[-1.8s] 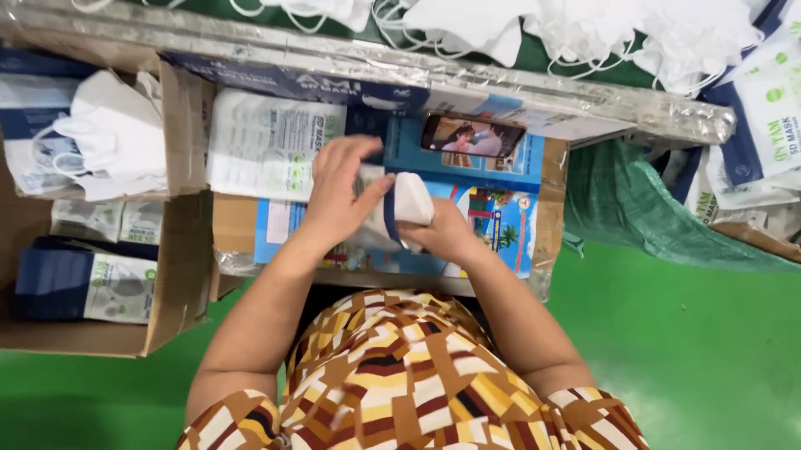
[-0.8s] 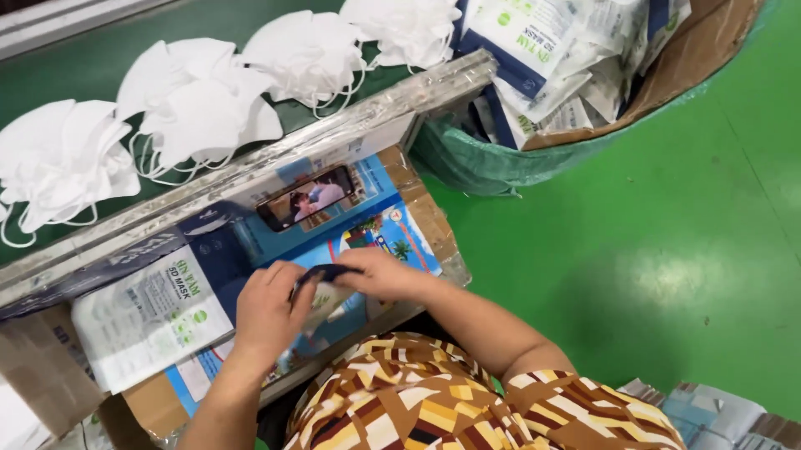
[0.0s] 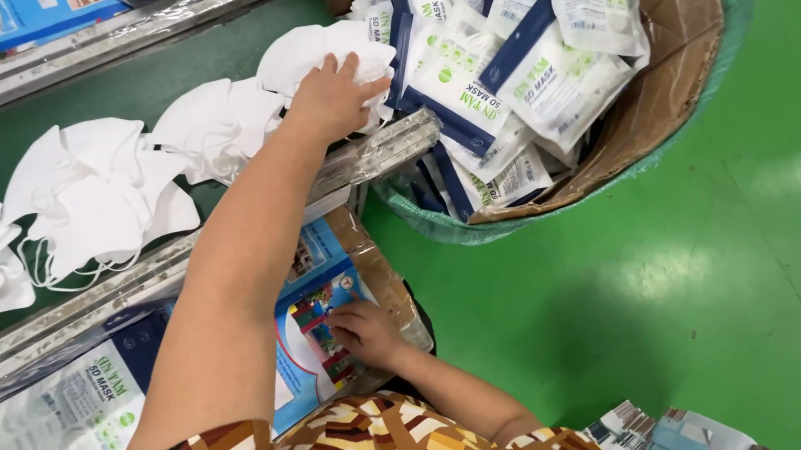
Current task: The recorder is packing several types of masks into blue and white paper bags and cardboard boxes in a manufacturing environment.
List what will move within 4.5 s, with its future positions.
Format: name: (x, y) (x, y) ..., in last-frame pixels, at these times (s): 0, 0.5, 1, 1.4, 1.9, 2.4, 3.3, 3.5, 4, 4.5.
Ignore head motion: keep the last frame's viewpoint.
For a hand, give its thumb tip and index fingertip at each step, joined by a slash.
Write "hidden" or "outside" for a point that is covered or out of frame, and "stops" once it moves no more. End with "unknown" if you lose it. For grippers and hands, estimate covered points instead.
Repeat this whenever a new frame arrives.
stack of white masks: (325, 69) (320, 69) (325, 69) (322, 67) (312, 57) (128, 351) outside stops
stack of white masks: (219, 125) (219, 125) (219, 125) (219, 125) (219, 125) (219, 125) (219, 125) (334, 77) (328, 84) (276, 339)
left hand: (366, 122)/(386, 82) (361, 132)/(383, 97) (360, 136)/(389, 103) (353, 132)/(381, 109) (338, 95)/(357, 85) (157, 350)/(122, 338) (177, 262)/(139, 220) (363, 119)/(334, 55) (320, 121)/(318, 96) (214, 411)/(128, 371)
right hand: (334, 331)/(329, 321) (325, 333)/(323, 323) (325, 332)/(322, 322) (323, 331)/(321, 321) (321, 332)/(317, 322) (356, 304)/(350, 295) (339, 321)/(333, 316) (330, 329)/(328, 322) (348, 315)/(335, 300) (293, 346)/(282, 317)

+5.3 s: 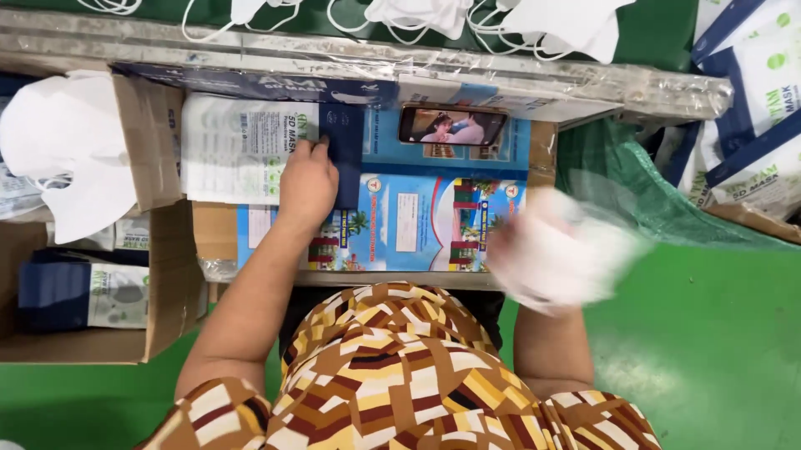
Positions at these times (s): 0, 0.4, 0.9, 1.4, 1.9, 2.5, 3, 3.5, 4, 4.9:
blue and white mask bag: (260, 150) (255, 144) (360, 183) (379, 223) (413, 231) (708, 134) hidden hidden hidden hidden
stack of white masks: (563, 250) (419, 201) (422, 193) hidden hidden hidden hidden hidden hidden hidden
stack of white masks: (563, 22) (563, 22) (563, 22) (563, 22) (563, 22) (563, 22) outside (46, 130) (64, 142) (64, 142)
stack of white masks: (419, 15) (419, 15) (419, 15) (419, 15) (419, 15) (419, 15) (419, 15) (419, 15) (419, 15) (499, 127)
left hand: (330, 161)/(325, 138) (323, 141)/(315, 144) (402, 197)/(393, 192) (425, 206)/(423, 197) (441, 212)/(434, 205) (539, 88)/(560, 16) outside (66, 150)/outside (161, 140)/(119, 65) (466, 144)/(481, 100)
right hand: (479, 213)/(474, 217) (441, 222)/(429, 200) (410, 213)/(406, 202) (421, 237)/(416, 227) (435, 217)/(433, 209) (660, 204)/(655, 178) (547, 226)/(538, 216) (485, 212)/(477, 207) (463, 228)/(457, 222) (557, 170)/(538, 134)

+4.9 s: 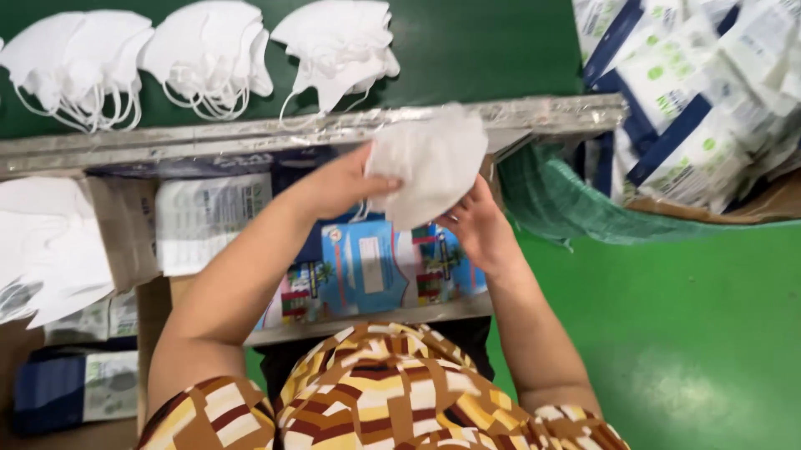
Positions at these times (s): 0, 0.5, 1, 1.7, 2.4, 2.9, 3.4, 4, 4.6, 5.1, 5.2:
blue and white mask bag: (223, 222) (223, 222) (223, 222) (223, 222) (223, 222) (217, 210) (272, 214) (323, 276) (348, 285) (386, 266) (396, 252)
stack of white masks: (425, 162) (367, 227) (357, 230) (360, 246) (376, 271) (354, 234) (341, 248) (345, 245) hidden hidden hidden
left hand: (397, 182)/(407, 143) (328, 217)/(331, 213) (313, 215)/(310, 214) (346, 269)/(349, 224) (290, 227)/(288, 204) (284, 212)/(275, 200) (325, 247)/(318, 243) (321, 233)/(319, 232) (357, 261)/(353, 252) (396, 236)/(392, 224) (403, 229)/(396, 219)
right hand: (481, 192)/(463, 163) (395, 231)/(401, 214) (404, 223)/(398, 215) (375, 266)/(386, 224) (408, 276)/(395, 256) (388, 251)/(380, 225) (356, 251)/(357, 228) (358, 272)/(355, 253) (369, 265)/(370, 252) (418, 234)/(417, 227) (435, 230)/(433, 223)

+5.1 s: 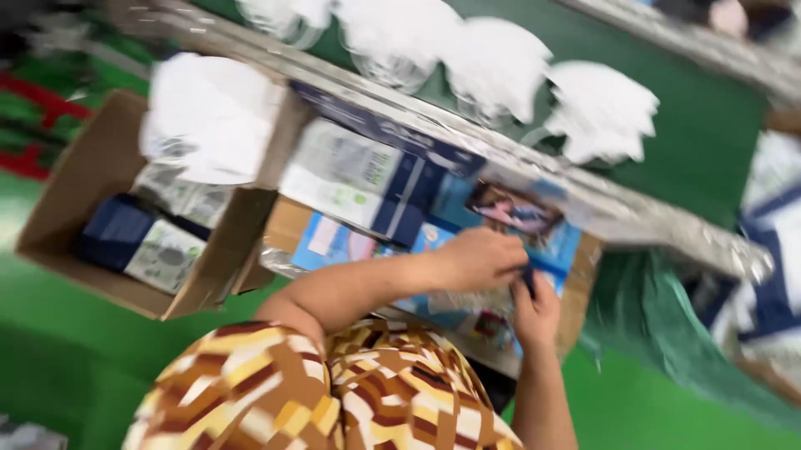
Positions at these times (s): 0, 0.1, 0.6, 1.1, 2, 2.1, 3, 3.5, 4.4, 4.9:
blue and white mask bag: (482, 294) (494, 287) (787, 227) stops
blue and white mask bag: (350, 177) (350, 177) (350, 177) (350, 177) (350, 177) (350, 177) (350, 177) (358, 187) (356, 176) (434, 206)
stack of white masks: (603, 112) (603, 112) (702, 145) (731, 132) (470, 256) (465, 250) (435, 282) (483, 269) (482, 250) (485, 255)
left hand: (520, 274)/(521, 263) (531, 272)/(527, 261) (613, 187)/(660, 127) (651, 142)/(672, 119) (417, 268)/(445, 217) (422, 284)/(455, 231) (430, 270)/(461, 241) (409, 213)/(411, 201) (397, 197)/(395, 186) (439, 247)/(433, 241)
right hand: (519, 282)/(521, 276) (536, 287)/(536, 280) (625, 332)/(622, 313) (582, 317)/(580, 300) (459, 277)/(489, 251) (451, 282)/(484, 248) (465, 277)/(465, 266) (503, 269)/(510, 263) (473, 281)/(473, 257) (455, 260)/(460, 252)

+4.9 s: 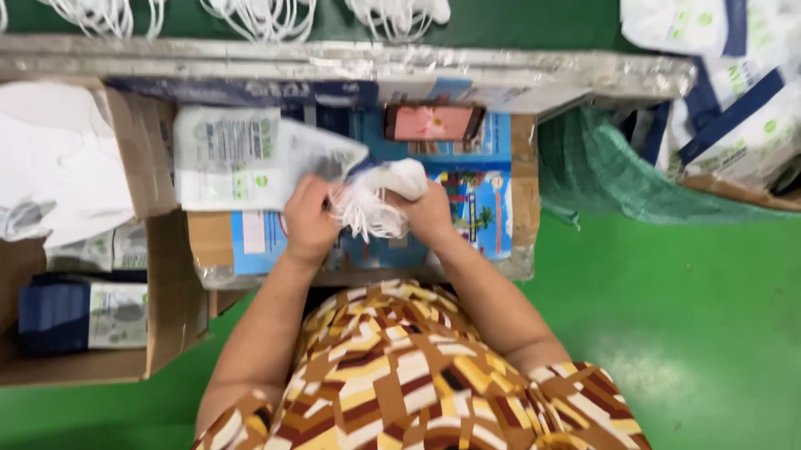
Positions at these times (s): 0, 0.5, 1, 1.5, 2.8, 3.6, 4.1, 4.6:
blue and white mask bag: (319, 160) (349, 247) (370, 242) (554, 131) hidden (739, 145) stops
stack of white masks: (398, 15) (398, 15) (398, 15) (398, 15) (407, 199) (398, 196) (391, 197) (421, 237)
left hand: (354, 197)/(344, 194) (358, 189)/(352, 181) (378, 210)/(374, 201) (445, 121)/(435, 68) (391, 220)/(404, 164) (365, 214)/(373, 181) (351, 213)/(355, 182) (321, 189)/(318, 161)
right hand: (384, 198)/(386, 187) (380, 227)/(375, 214) (391, 218)/(393, 200) (546, 192)/(543, 175) (396, 222)/(406, 185) (403, 215)/(411, 187) (399, 221)/(404, 191) (434, 235)/(423, 218)

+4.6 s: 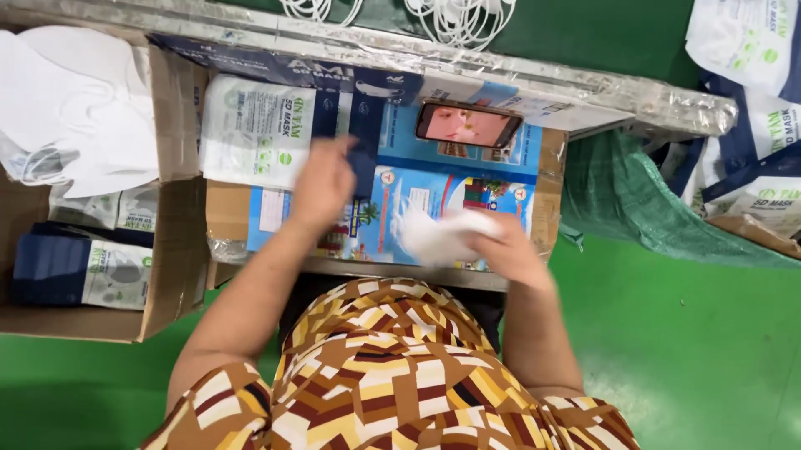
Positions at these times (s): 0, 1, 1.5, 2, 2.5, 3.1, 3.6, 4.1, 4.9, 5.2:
blue and white mask bag: (269, 132) (299, 124) (365, 140) (381, 152) (406, 219) (415, 218) (572, 151) outside hidden hidden
stack of white masks: (444, 235) (435, 181) (416, 187) (417, 198) (431, 207) hidden hidden hidden hidden hidden
stack of white masks: (461, 20) (461, 20) (461, 20) (461, 20) (461, 20) (461, 20) (461, 20) outside (422, 190) (424, 189)
left hand: (352, 172)/(353, 142) (349, 154)/(344, 154) (389, 177)/(384, 166) (420, 180)/(407, 179) (428, 182)/(421, 165) (420, 192)/(415, 183) (471, 118)/(471, 84) outside (405, 205)/(427, 155) (393, 202)/(417, 151)
right hand: (457, 235)/(448, 216) (434, 188)/(429, 187) (403, 187)/(394, 191) (425, 219)/(425, 202) (415, 229)/(411, 215) (436, 217)/(439, 202) (578, 203)/(586, 190) (552, 204)/(548, 191) (410, 218)/(426, 178) (412, 207)/(426, 174)

